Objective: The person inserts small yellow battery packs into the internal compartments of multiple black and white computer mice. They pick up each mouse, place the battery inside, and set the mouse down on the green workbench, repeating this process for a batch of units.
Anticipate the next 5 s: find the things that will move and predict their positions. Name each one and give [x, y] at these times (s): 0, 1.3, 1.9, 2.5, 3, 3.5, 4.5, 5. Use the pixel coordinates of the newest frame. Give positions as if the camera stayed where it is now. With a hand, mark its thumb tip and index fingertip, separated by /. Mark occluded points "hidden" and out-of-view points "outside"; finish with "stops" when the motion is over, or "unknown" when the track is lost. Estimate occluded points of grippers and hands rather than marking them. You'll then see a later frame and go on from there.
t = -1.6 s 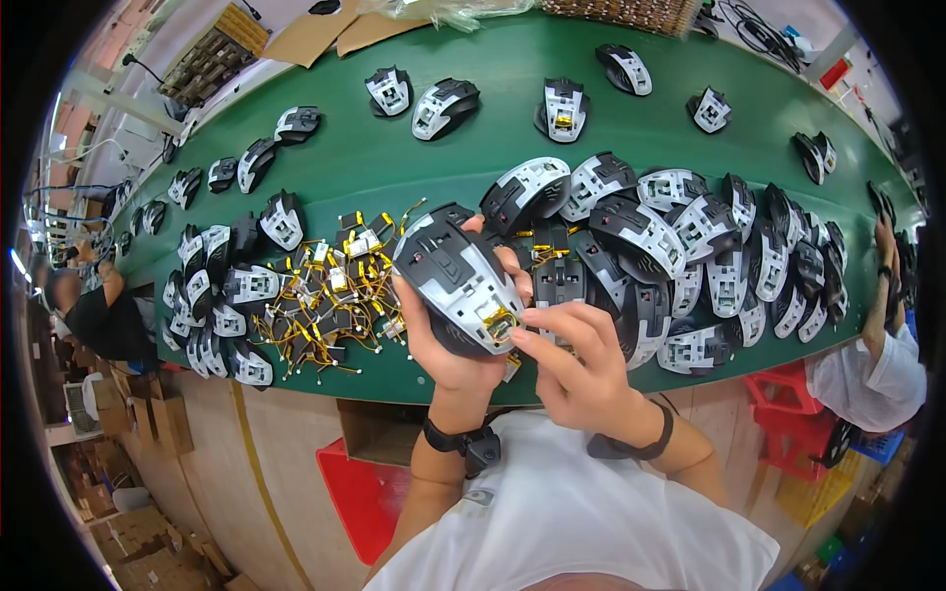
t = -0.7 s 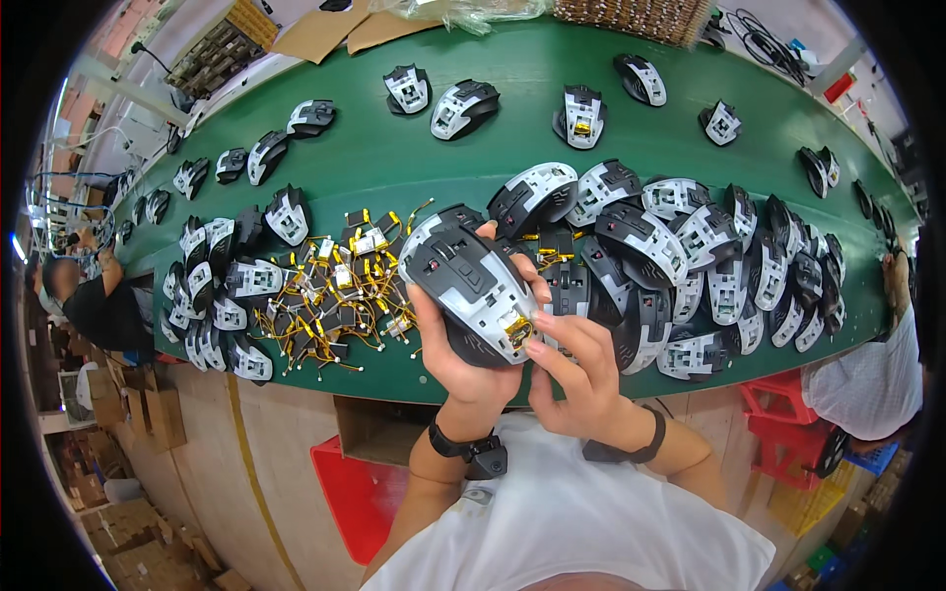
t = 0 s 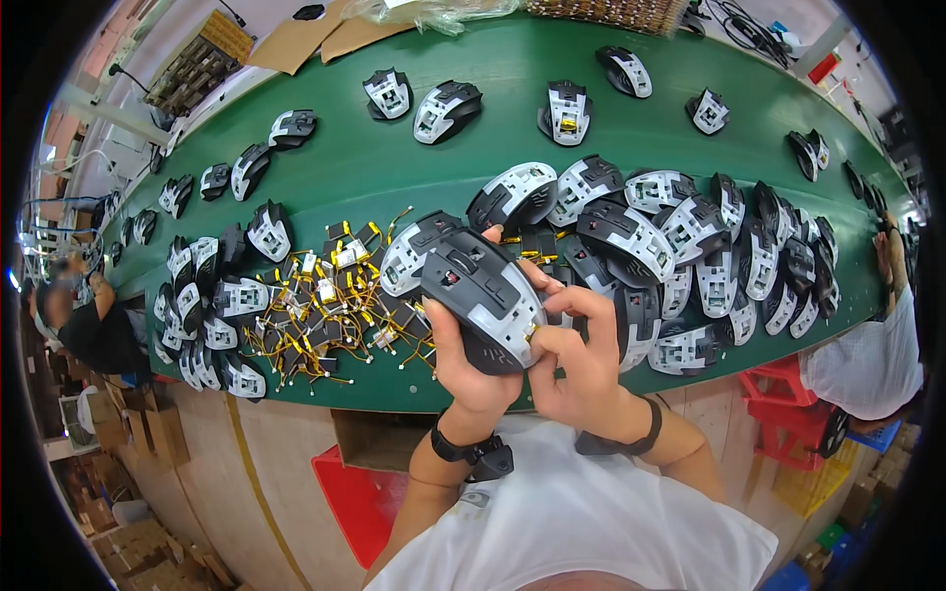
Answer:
black and white mouse: [482, 300] hidden [783, 163] stops
black and white mouse: [707, 111] [707, 111] [554, 153] [329, 409] [320, 368] [391, 337] [439, 318] [453, 315]
left hand: [411, 298]/[495, 235] [395, 336]/[403, 311] [449, 346]/[419, 261] [291, 436]/[303, 361] [351, 358]/[280, 387] [346, 358]/[374, 277] [362, 299]/[452, 249] [381, 282]/[456, 246]
right hand: [546, 351]/[534, 338] [735, 108]/[745, 111] [583, 217]/[550, 114] [402, 351]/[394, 343] [353, 311]/[359, 308] [445, 327]/[434, 313] [531, 374]/[514, 359] [527, 368]/[511, 348]

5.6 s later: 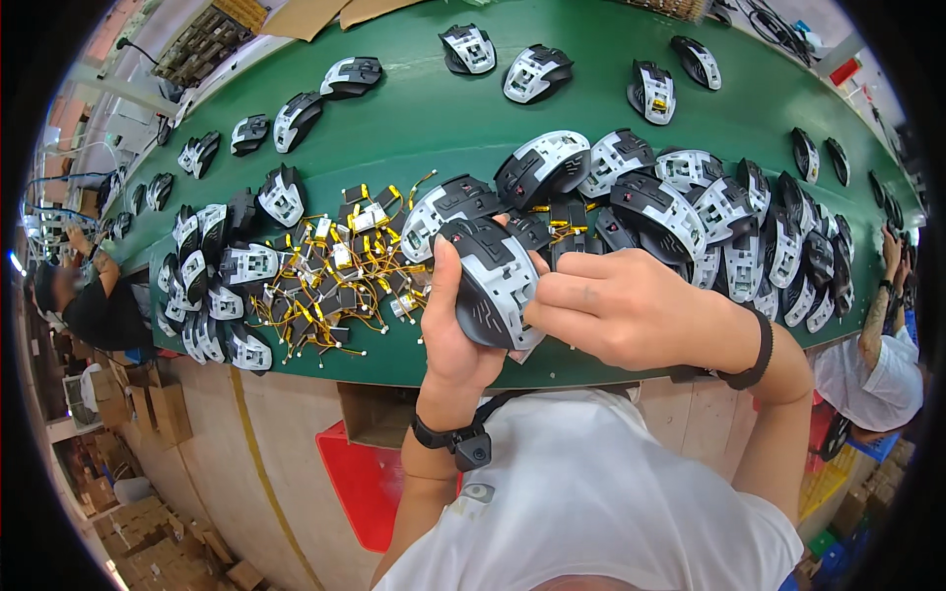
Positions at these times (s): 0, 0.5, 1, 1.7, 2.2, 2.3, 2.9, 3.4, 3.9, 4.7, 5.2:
black and white mouse: [492, 284] [499, 281] [484, 283] [486, 301] [456, 278] [476, 284] [470, 278] [463, 298] [489, 279] [501, 271] [490, 268]
small yellow battery pack: hidden hidden [604, 338] [598, 330] [594, 324] [619, 307] [544, 303] [535, 307] [530, 325] [545, 312] [529, 297]
left hand: [424, 241]/[499, 216] [423, 247]/[507, 219] [424, 286]/[486, 198] [467, 345]/[491, 213] [399, 296]/[453, 200] [415, 294]/[472, 202] [415, 281]/[464, 196] [431, 352]/[424, 219] [420, 271]/[499, 201] [450, 263]/[520, 200] [423, 253]/[498, 198]
right hand: [572, 335]/[557, 312] [580, 347]/[557, 312] [565, 344]/[570, 295] [548, 345]/[538, 349] [597, 346]/[585, 294] [598, 330]/[595, 287] [556, 311]/[551, 266] [542, 305]/[548, 292] [549, 343]/[551, 322] [553, 324]/[567, 297] [553, 314]/[562, 299]

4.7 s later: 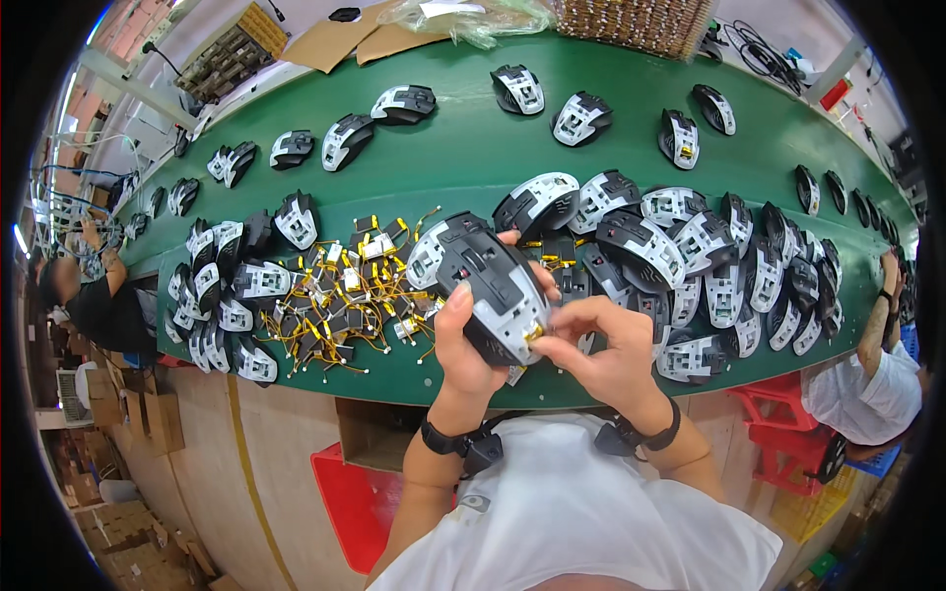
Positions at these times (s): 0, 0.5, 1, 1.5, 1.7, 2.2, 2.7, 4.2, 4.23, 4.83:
black and white mouse: [494, 295] [485, 293] [473, 293] [471, 292] [481, 290] [466, 301] [460, 301] [565, 296] [584, 296] [789, 179]
small yellow battery pack: [532, 334] [518, 320] [507, 318] [502, 317] [513, 316] [504, 325] [500, 324] [603, 330] [606, 331] hidden
left hand: [450, 286]/[513, 236] [427, 278]/[494, 233] [411, 282]/[476, 232] [406, 283]/[466, 231] [417, 280]/[479, 233] [403, 293]/[466, 237] [400, 290]/[465, 238] [494, 299]/[530, 227] [512, 307]/[540, 226] [450, 336]/[457, 302]
right hand: [540, 344]/[552, 321] [540, 335]/[546, 321] [535, 358]/[521, 329] [537, 357]/[518, 334] [547, 345]/[525, 321] [540, 352]/[518, 336] [545, 353]/[516, 335] [544, 372]/[563, 248] [552, 367]/[571, 242] [768, 171]/[777, 170]

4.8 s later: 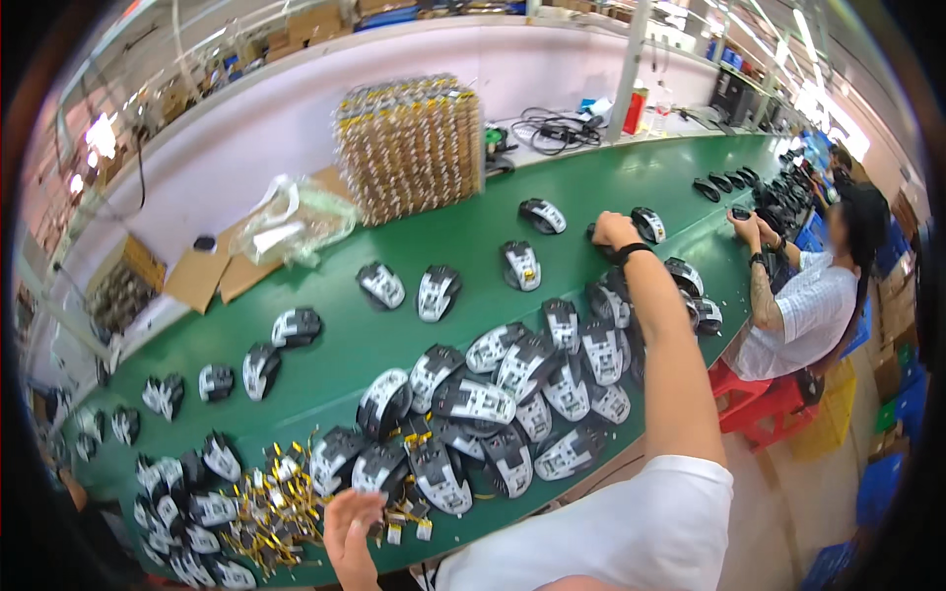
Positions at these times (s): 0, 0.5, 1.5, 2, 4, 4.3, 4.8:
black and white mouse: [542, 216] [514, 186] [309, 553] [309, 564] [377, 495] stops
left hand: [354, 523]/[352, 497] [347, 497]/[338, 472] [275, 572]/[291, 524] [277, 581]/[287, 537] [344, 498]/[360, 462] [342, 497]/[367, 467] [346, 501]/[351, 462]
right hand: [585, 241]/[595, 232] [499, 195]/[507, 178] [405, 540]/[386, 533] [358, 545]/[354, 539] [442, 520]/[421, 511] stops

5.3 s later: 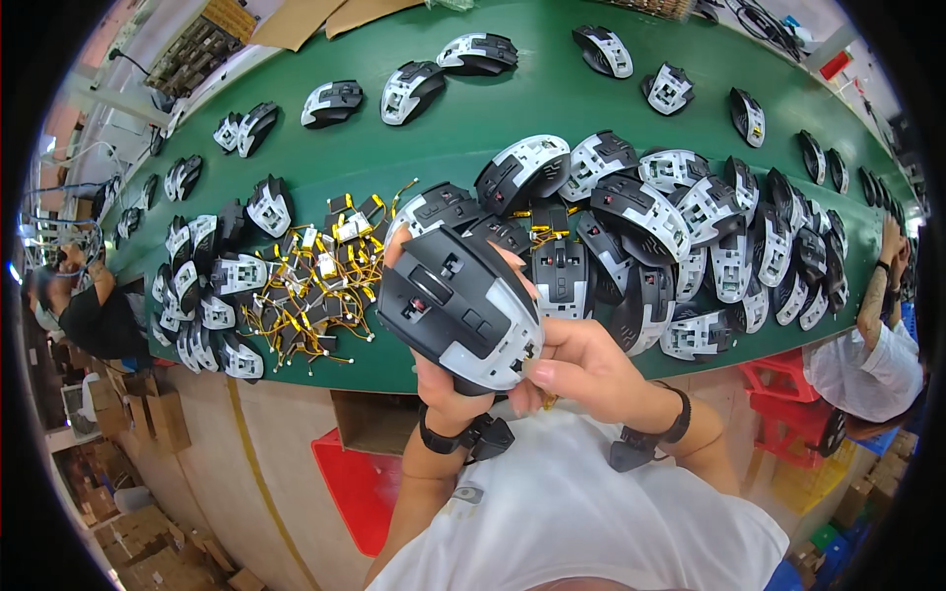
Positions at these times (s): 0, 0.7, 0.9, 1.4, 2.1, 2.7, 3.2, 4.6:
black and white mouse: [460, 309] [453, 328] [452, 315] [455, 318] [443, 279] [446, 271] [457, 256] [487, 269]
small yellow battery pack: [548, 400] hidden hidden hidden [555, 341] [540, 328] [504, 285] [530, 312]
left hand: [400, 349]/[407, 222] [471, 385]/[402, 250] [420, 360]/[395, 235] [421, 374]/[397, 247] [388, 304]/[441, 229] [388, 290]/[444, 221] [403, 271]/[458, 217] [434, 281]/[492, 231]
right hand: [529, 364]/[509, 373] [530, 372]/[510, 381] [529, 362]/[515, 374] [530, 361]/[516, 372] [572, 336]/[555, 315] [545, 339]/[553, 293] [513, 292]/[528, 275] [537, 322]/[548, 300]

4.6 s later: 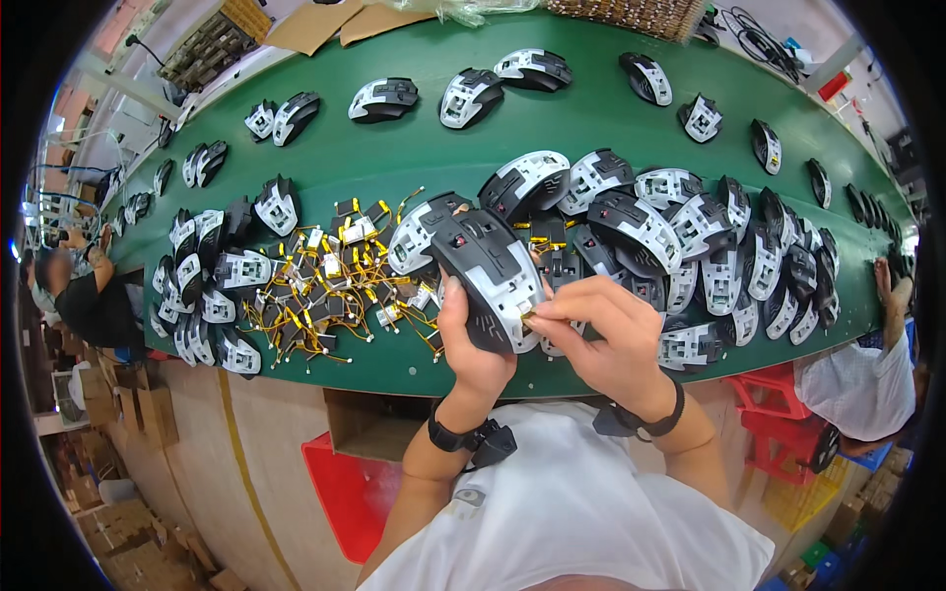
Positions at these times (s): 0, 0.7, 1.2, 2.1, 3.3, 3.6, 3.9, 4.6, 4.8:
black and white mouse: [486, 278] [474, 272] [468, 264] [461, 258] [759, 154] stops
black and white mouse: [699, 118] [699, 118] [699, 118] [699, 118] [699, 118] [716, 125] [621, 140] [346, 368] [349, 365]
small yellow battery pack: [528, 313] [513, 303] [510, 300] [509, 288] hidden hidden hidden hidden hidden
left hand: [437, 280]/[495, 236] [427, 273]/[488, 231] [416, 276]/[480, 228] [422, 257]/[487, 215] [437, 318]/[443, 280] [465, 330]/[475, 284] [509, 307]/[466, 216] [291, 391]/[324, 310] [293, 384]/[330, 306]
right hand: [534, 323]/[545, 301] [526, 328]/[521, 303] [547, 349]/[524, 319] [544, 341]/[514, 306] [740, 99]/[756, 120] [705, 114]/[711, 113] [625, 162]/[606, 83] [480, 373]/[456, 357] [446, 358]/[452, 352]

